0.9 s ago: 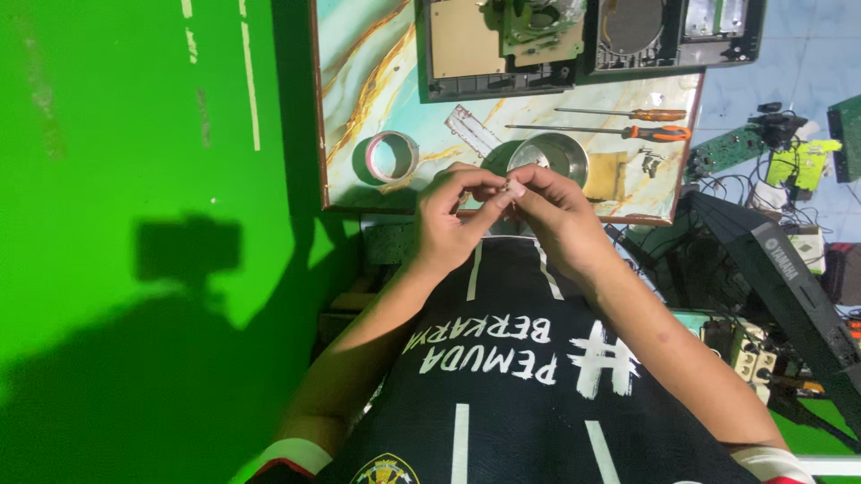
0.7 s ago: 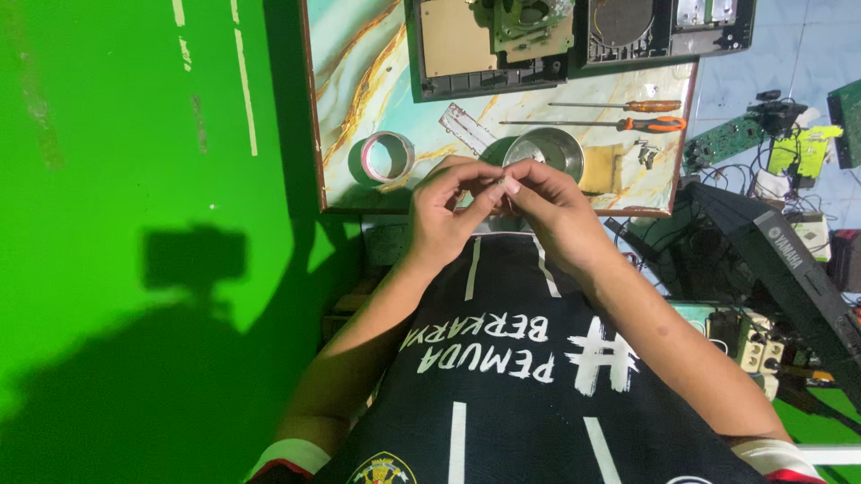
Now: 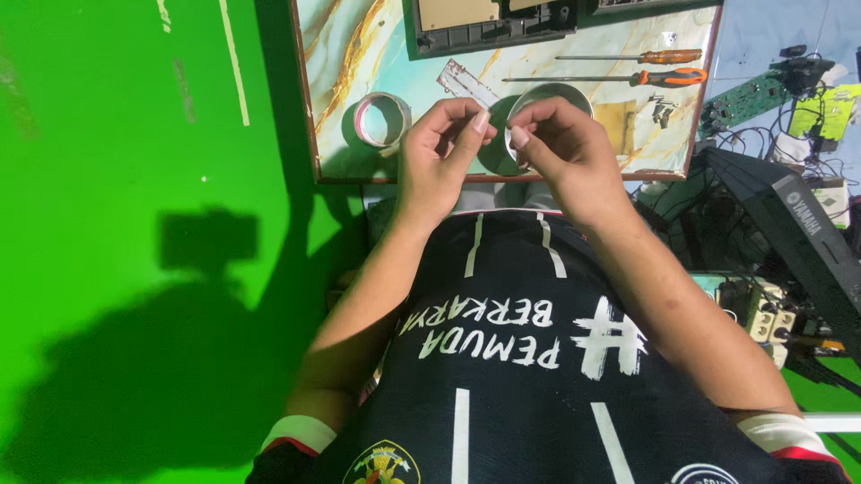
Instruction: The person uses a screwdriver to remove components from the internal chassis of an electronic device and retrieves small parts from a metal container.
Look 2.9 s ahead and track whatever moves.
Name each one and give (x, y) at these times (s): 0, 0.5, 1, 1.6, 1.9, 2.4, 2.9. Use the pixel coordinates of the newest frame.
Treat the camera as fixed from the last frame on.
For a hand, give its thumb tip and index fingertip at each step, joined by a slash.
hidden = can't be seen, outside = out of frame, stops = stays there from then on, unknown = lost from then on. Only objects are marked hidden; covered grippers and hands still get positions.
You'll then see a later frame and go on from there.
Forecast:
small thin strip of tape: (498, 126) (496, 141) (494, 150) (492, 152) (488, 159) (489, 158) hidden
left hand: (481, 122)/(484, 116) (496, 147)/(507, 135) (487, 151)/(498, 157) (483, 152)/(494, 152) (484, 153)/(492, 165) (482, 162)/(477, 153) (467, 158)/(456, 105)
right hand: (514, 138)/(515, 131) (506, 152)/(501, 130) (499, 161)/(505, 145) (504, 164)/(493, 143) (505, 172)/(499, 156) (513, 162)/(510, 147) (511, 153)/(510, 128)

